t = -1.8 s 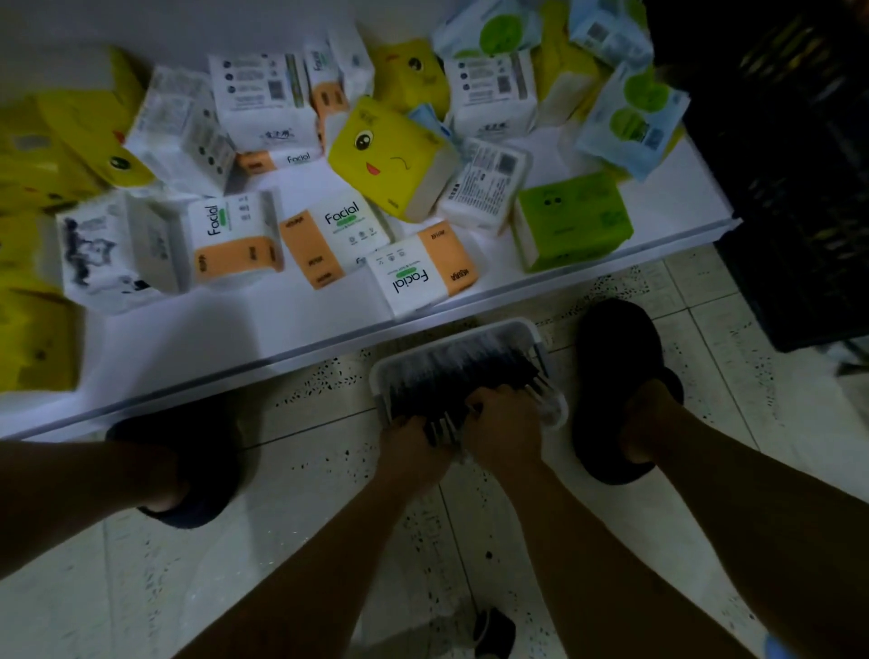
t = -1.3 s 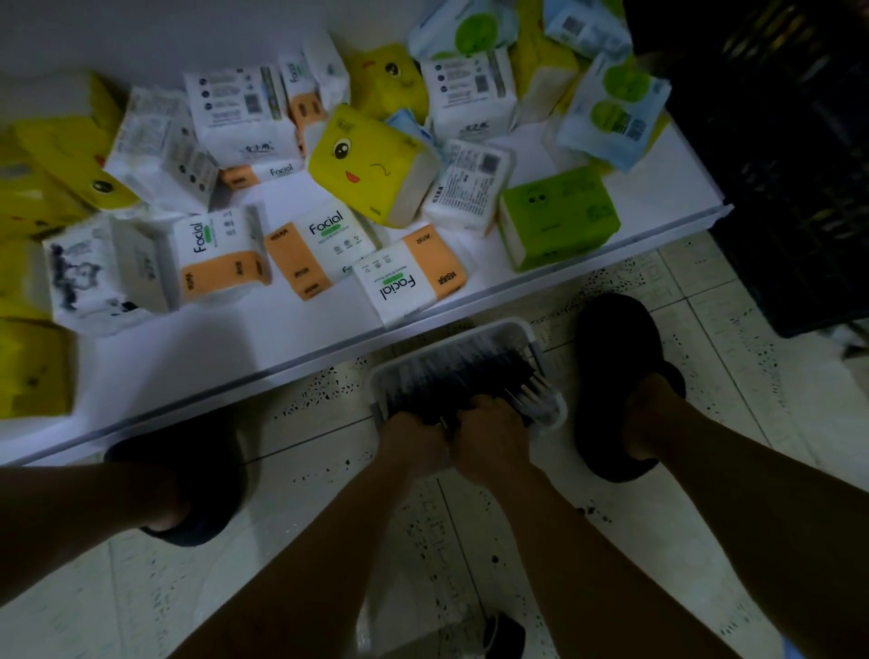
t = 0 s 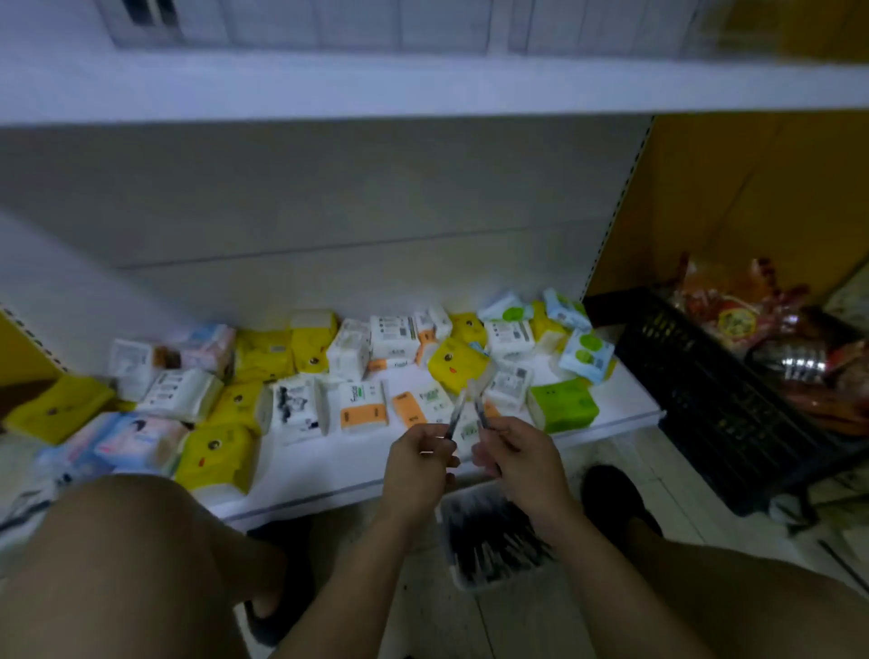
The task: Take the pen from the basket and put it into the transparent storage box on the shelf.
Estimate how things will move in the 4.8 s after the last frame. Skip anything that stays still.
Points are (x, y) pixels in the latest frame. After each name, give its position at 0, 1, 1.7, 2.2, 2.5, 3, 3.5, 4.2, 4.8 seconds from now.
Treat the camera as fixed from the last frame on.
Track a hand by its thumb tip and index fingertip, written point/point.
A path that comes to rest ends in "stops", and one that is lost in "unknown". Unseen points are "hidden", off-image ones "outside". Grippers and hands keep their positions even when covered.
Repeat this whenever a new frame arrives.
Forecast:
black pen with clear cap: (455, 414) outside outside outside outside outside outside outside outside
black pen with clear cap: (481, 414) outside outside outside outside stops
left hand: (444, 440)/(451, 436) outside outside outside outside outside outside outside outside
right hand: (481, 434)/(478, 436) outside outside outside outside outside outside outside outside

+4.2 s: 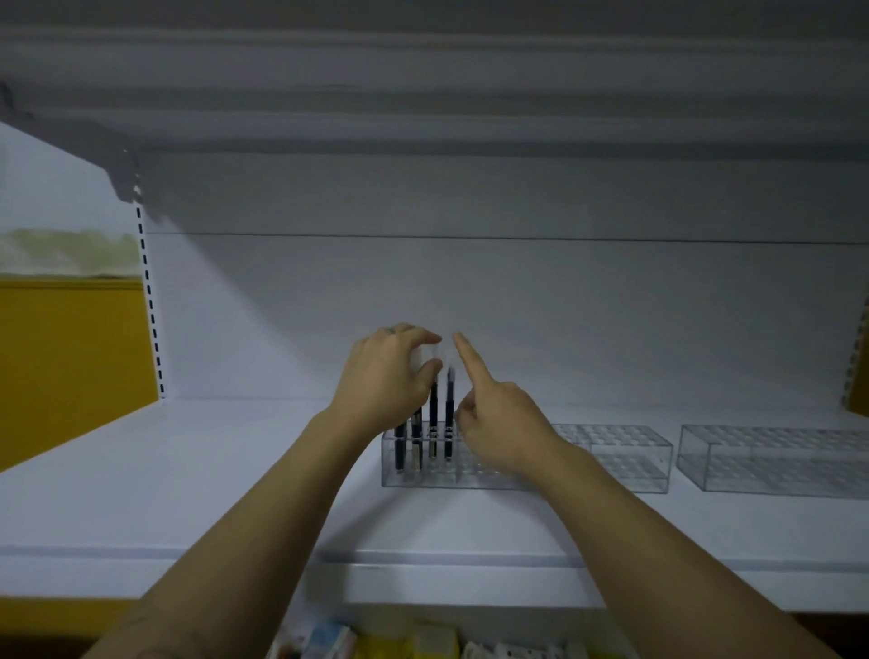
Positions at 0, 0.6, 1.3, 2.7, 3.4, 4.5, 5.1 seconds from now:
left hand: (438, 356)/(437, 330) (507, 497)/(499, 438) outside outside outside outside outside
right hand: (458, 412)/(460, 325) (523, 502)/(532, 415) outside outside outside outside outside

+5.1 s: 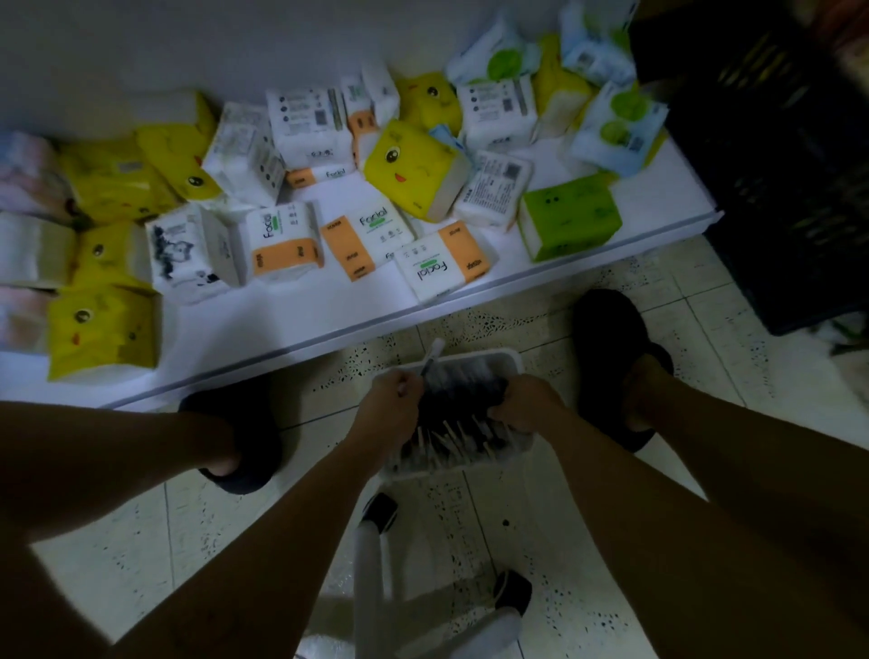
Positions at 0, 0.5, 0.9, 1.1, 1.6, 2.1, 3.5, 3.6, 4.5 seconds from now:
black pen with clear cap: (426, 368) (374, 306) outside hidden hidden hidden hidden hidden hidden
black pen with clear cap and white end: hidden (477, 374) (237, 186) hidden hidden hidden hidden hidden hidden
left hand: (416, 373)/(426, 387) (354, 302)/(383, 310) unknown
right hand: (488, 410)/(504, 418) (452, 327)/(466, 355) (98, 229)/(182, 177) unknown

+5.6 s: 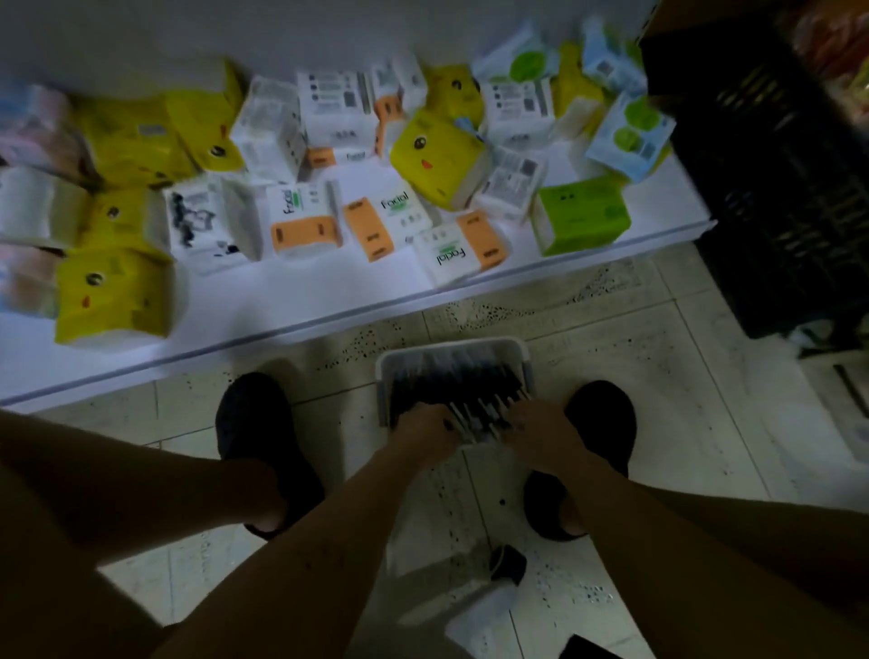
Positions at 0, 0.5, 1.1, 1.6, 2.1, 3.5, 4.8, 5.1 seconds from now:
left hand: (459, 427)/(454, 424) (454, 425)/(444, 409) (438, 423)/(422, 384) (425, 434)/(424, 359) (426, 386)/(454, 389) unknown
right hand: (504, 428)/(513, 436) (474, 418)/(474, 404) (487, 411)/(490, 416) (480, 390)/(480, 384) (510, 407)/(508, 423) unknown

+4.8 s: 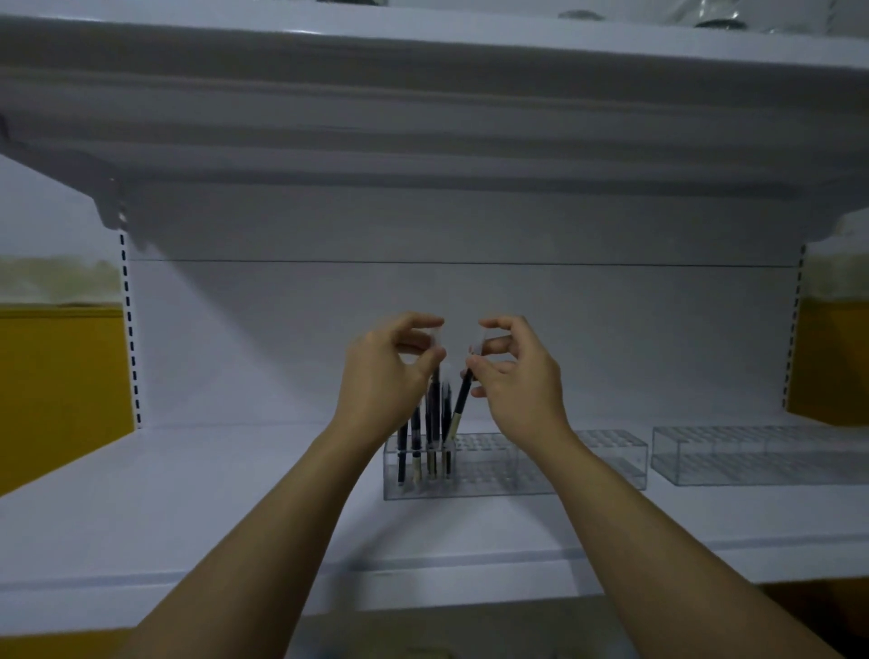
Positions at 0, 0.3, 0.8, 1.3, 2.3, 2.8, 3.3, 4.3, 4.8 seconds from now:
black pen with clear cap: (434, 397) (429, 395) (432, 423) (432, 434) stops
black pen with clear cap and white end: (462, 395) (447, 422) (448, 430) stops
left hand: (442, 348)/(442, 319) (436, 340)/(436, 318) (442, 366)/(445, 350) (432, 382)/(431, 366) outside outside outside outside outside
right hand: (471, 352)/(477, 324) (449, 389)/(440, 366) (453, 425)/(437, 355) (457, 437)/(445, 355) outside outside outside outside outside

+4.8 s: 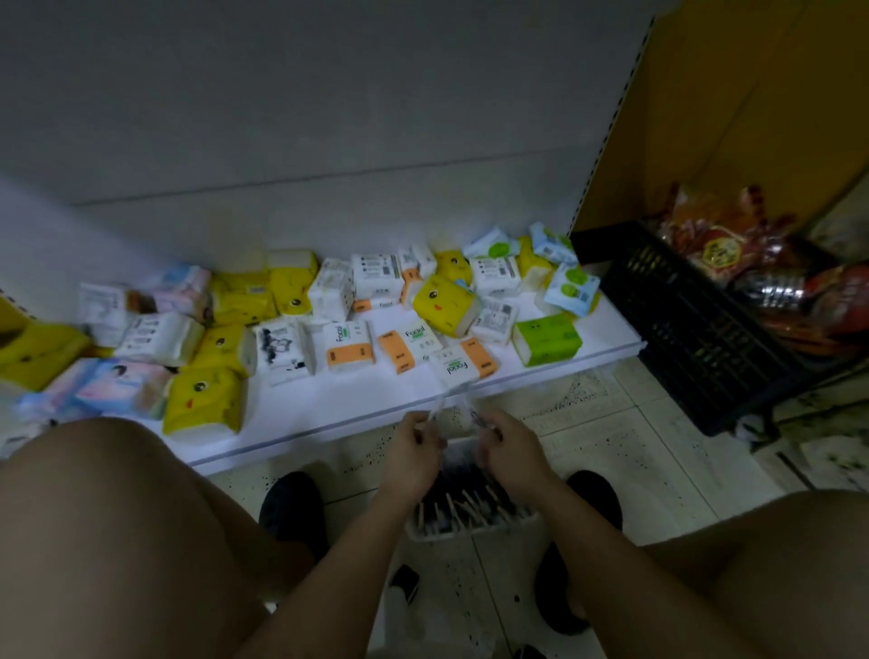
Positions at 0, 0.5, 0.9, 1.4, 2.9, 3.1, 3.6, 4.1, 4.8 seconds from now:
black pen with clear cap: (429, 421) (422, 281) (354, 9) outside outside outside outside outside hidden
black pen with clear cap: (482, 420) (474, 280) outside outside outside outside outside outside hidden
left hand: (430, 417)/(436, 420) (426, 264)/(433, 273) outside unknown
right hand: (483, 431)/(472, 427) (464, 280)/(459, 266) (402, 1)/outside outside outside outside outside outside (500, 443)/(502, 443)

